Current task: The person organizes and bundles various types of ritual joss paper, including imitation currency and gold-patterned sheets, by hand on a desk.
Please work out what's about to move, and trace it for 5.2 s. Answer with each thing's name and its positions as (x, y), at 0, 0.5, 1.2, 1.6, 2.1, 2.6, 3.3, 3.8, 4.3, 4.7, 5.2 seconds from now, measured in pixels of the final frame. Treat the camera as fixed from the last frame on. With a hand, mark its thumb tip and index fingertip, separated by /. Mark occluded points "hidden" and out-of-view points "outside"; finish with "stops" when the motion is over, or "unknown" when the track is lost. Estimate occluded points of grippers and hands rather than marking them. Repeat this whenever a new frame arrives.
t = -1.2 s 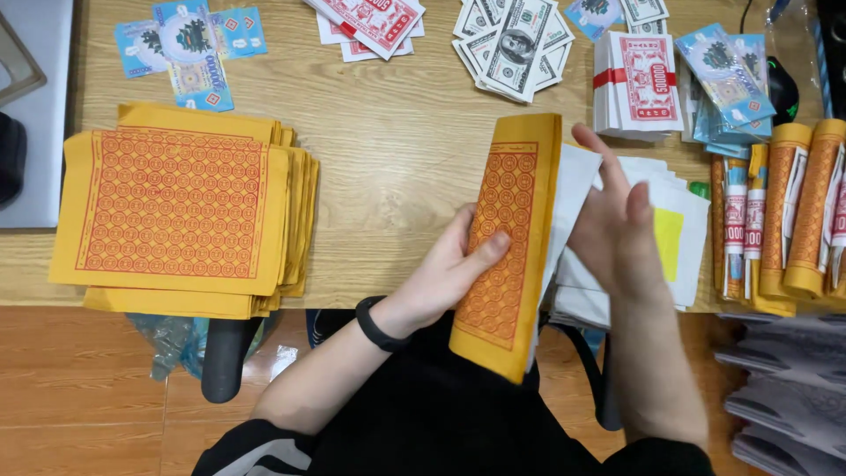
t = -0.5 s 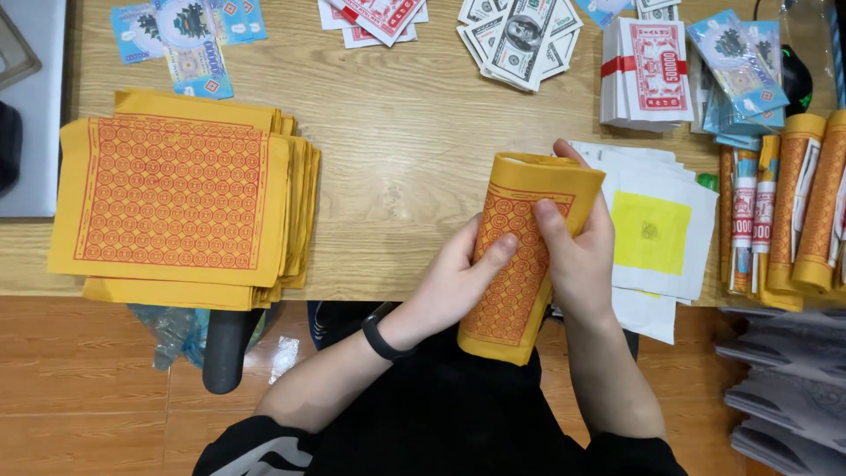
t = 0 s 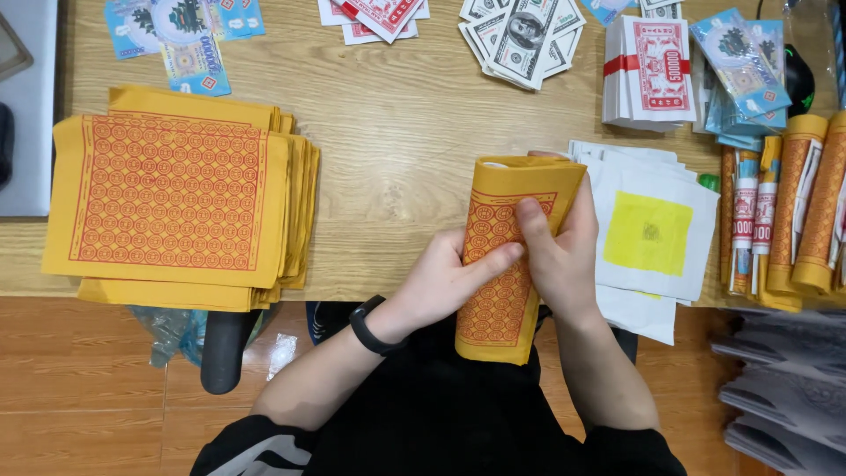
folded yellow joss paper bundle with red pattern: (510, 258) (463, 218) (394, 148) (404, 162) (387, 141) (379, 117) outside outside outside outside outside
stack of imitation 100-dollar bills: (525, 30) (525, 30) (525, 30) (522, 27) (572, 14) (417, 107) outside outside outside stops
stack of blue imitation banknotes: (192, 40) (192, 40) (192, 40) (192, 40) (192, 40) (181, 45) (169, 51) (216, 47) (225, 61) (218, 45) (210, 28)
left hand: (525, 249)/(524, 259) (479, 223)/(484, 211) (392, 168)/(386, 154) (401, 178)/(402, 157) (384, 148)/(376, 131) (388, 140)/(380, 106) outside outside outside outside outside
right hand: (530, 196)/(542, 158) (452, 278)/(467, 221) (529, 24)/(518, 46) (503, 24)/(539, 3) outside/(595, 5) (415, 160)/(388, 115) (143, 12)/outside (217, 13)/outside (165, 34)/(198, 17) (198, 6)/outside (207, 2)/outside

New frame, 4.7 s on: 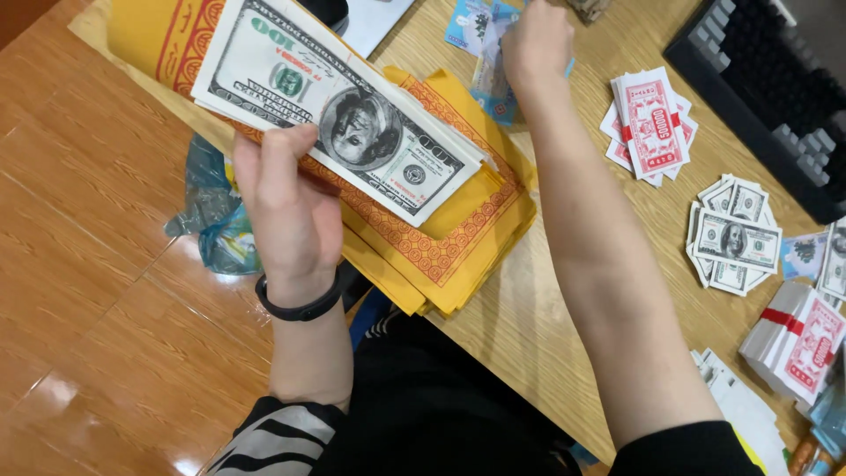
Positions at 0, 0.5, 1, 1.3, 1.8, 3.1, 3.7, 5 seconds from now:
folded yellow joss paper bundle with red pattern: (304, 99) (301, 108) (316, 110) (338, 103) (621, 224) (568, 197) (676, 290) (812, 392)
stack of imitation 100-dollar bills: (338, 116) (338, 119) (353, 113) (376, 123) (618, 272) (570, 236) (672, 310) (771, 429)
stack of blue imitation banknotes: (496, 66) (502, 52) (543, 73) (601, 98) (698, 260) (636, 218) hidden hidden
red-and-white joss notes with red band: (650, 122) (650, 122) (650, 122) (650, 122) (650, 122) (687, 109) (692, 323) (718, 413)
left hand: (306, 129)/(280, 89) (299, 129)/(275, 93) (315, 123)/(296, 118) (343, 129)/(317, 91) (611, 251)/(620, 208) (556, 218)/(555, 166) (649, 284)/(659, 257) (764, 413)/(773, 378)
right hand: (518, 36)/(528, 27) (527, 39)/(523, 30) (537, 24)/(561, 37) (607, 73)/(626, 94) (701, 242)/(665, 216) (705, 126)/(688, 121) (699, 367)/(687, 331) (799, 438)/outside

